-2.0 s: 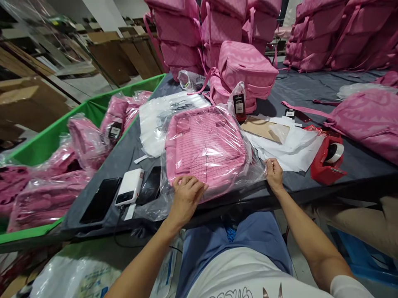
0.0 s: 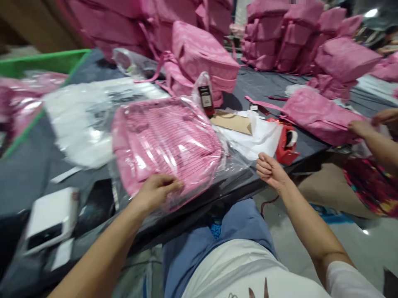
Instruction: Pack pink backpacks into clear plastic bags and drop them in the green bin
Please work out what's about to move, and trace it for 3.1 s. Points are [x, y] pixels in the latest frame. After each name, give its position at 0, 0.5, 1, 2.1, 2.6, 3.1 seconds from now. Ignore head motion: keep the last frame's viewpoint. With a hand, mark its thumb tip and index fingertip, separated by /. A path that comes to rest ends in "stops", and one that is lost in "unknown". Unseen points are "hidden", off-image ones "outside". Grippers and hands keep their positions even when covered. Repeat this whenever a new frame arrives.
pink backpack in clear plastic bag: hidden [171, 145] [171, 145] [163, 152] stops
right hand: [259, 152]/[263, 161] [196, 171]/[198, 165] [208, 185]/[193, 180] [306, 142]/[304, 150] [298, 146]/[299, 151] [256, 155]/[254, 163]

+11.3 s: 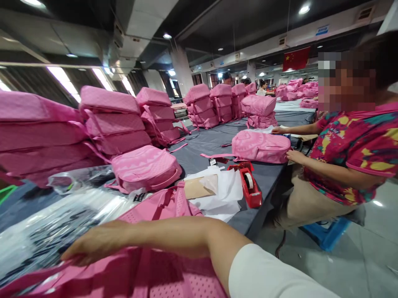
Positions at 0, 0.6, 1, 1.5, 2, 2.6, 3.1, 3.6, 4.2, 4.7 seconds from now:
pink patterned backpack: [149, 257] [148, 289] [151, 286] [144, 285] outside outside outside [148, 296] outside [156, 294]
right hand: [74, 271]/[79, 274] outside [170, 186]/[178, 184] [167, 200]/[171, 197] [163, 202]/[174, 201] [136, 194]/[155, 182] [131, 223]/[133, 204] [134, 225]/[135, 214] [144, 227]/[149, 218] [160, 207]/[154, 203]

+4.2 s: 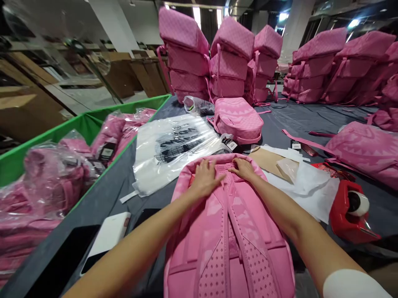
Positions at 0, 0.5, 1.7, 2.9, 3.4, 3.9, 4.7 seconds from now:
pink patterned backpack: [227, 230] [222, 218] [207, 197] [224, 243] [224, 232] [225, 220] [222, 206]
left hand: [225, 176]/[219, 165] [223, 180]/[219, 170] [222, 248]/[230, 249] [213, 197]/[210, 182] [197, 189]/[202, 189] [224, 189]/[220, 175] [223, 190]/[220, 176]
right hand: [228, 168]/[231, 163] [241, 161]/[237, 154] [213, 205]/[212, 203] [226, 183]/[223, 171] [202, 176]/[204, 177] [215, 147]/[213, 152] [182, 158]/[190, 158]

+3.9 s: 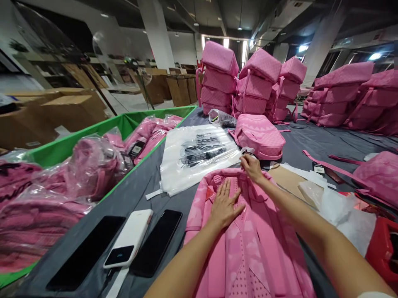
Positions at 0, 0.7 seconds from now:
pink patterned backpack: [244, 238] [242, 222]
right hand: [240, 160]/[236, 164] [205, 167]/[212, 167]

